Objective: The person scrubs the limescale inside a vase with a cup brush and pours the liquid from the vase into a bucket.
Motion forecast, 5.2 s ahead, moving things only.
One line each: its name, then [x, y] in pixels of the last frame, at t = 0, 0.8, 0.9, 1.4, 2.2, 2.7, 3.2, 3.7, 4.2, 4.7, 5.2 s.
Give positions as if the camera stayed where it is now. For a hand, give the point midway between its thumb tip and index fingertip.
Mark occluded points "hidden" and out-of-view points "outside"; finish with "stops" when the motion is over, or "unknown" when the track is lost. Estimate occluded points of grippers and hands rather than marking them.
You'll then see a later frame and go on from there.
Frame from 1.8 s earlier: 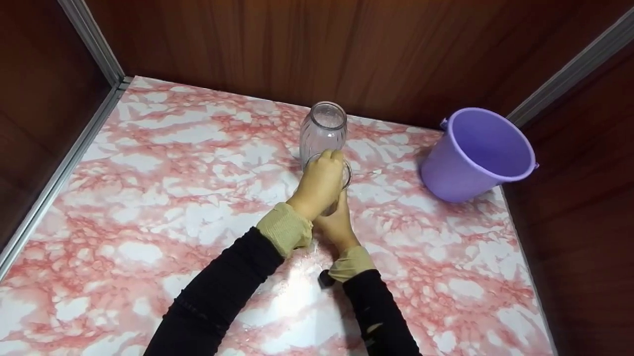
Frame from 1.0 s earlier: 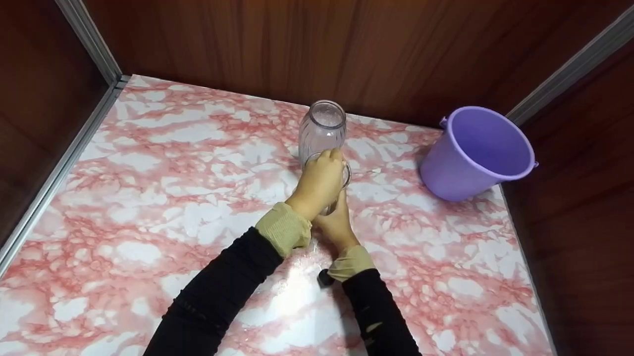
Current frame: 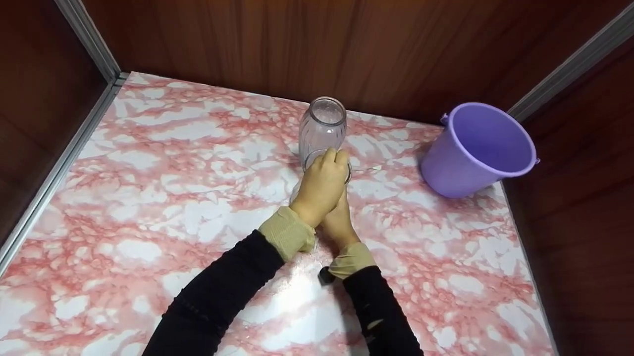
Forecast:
pink-handled sponge cup brush: hidden [336, 164] [337, 163] [330, 164] [335, 173] [315, 160] [285, 144] [246, 141] [229, 158] [231, 169] [236, 172]
left hand: [344, 159] [348, 157] [348, 156] [343, 142] [348, 162] [320, 144] [260, 119] [204, 121] [190, 149] [200, 169] [216, 172]

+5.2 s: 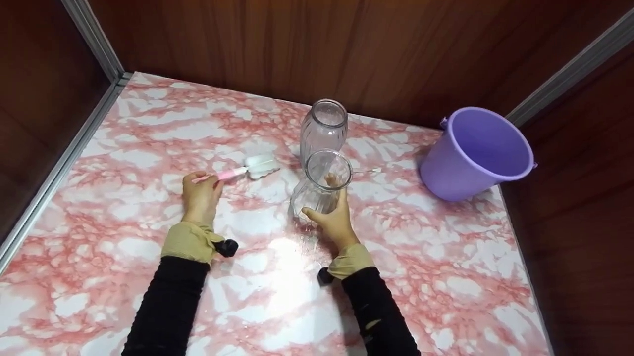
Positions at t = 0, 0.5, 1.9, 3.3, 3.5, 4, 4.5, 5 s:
clear flared glass vase: [322, 186] [321, 186] [321, 186] [323, 187] [325, 187] [334, 188] [359, 177] [382, 156]
left hand: [218, 172] [217, 175] [256, 179] [315, 193] [316, 194] [325, 196] [342, 190] [358, 174]
right hand: [325, 188] [324, 189] [324, 188] [326, 189] [329, 189] [334, 189] [362, 177] [395, 153]

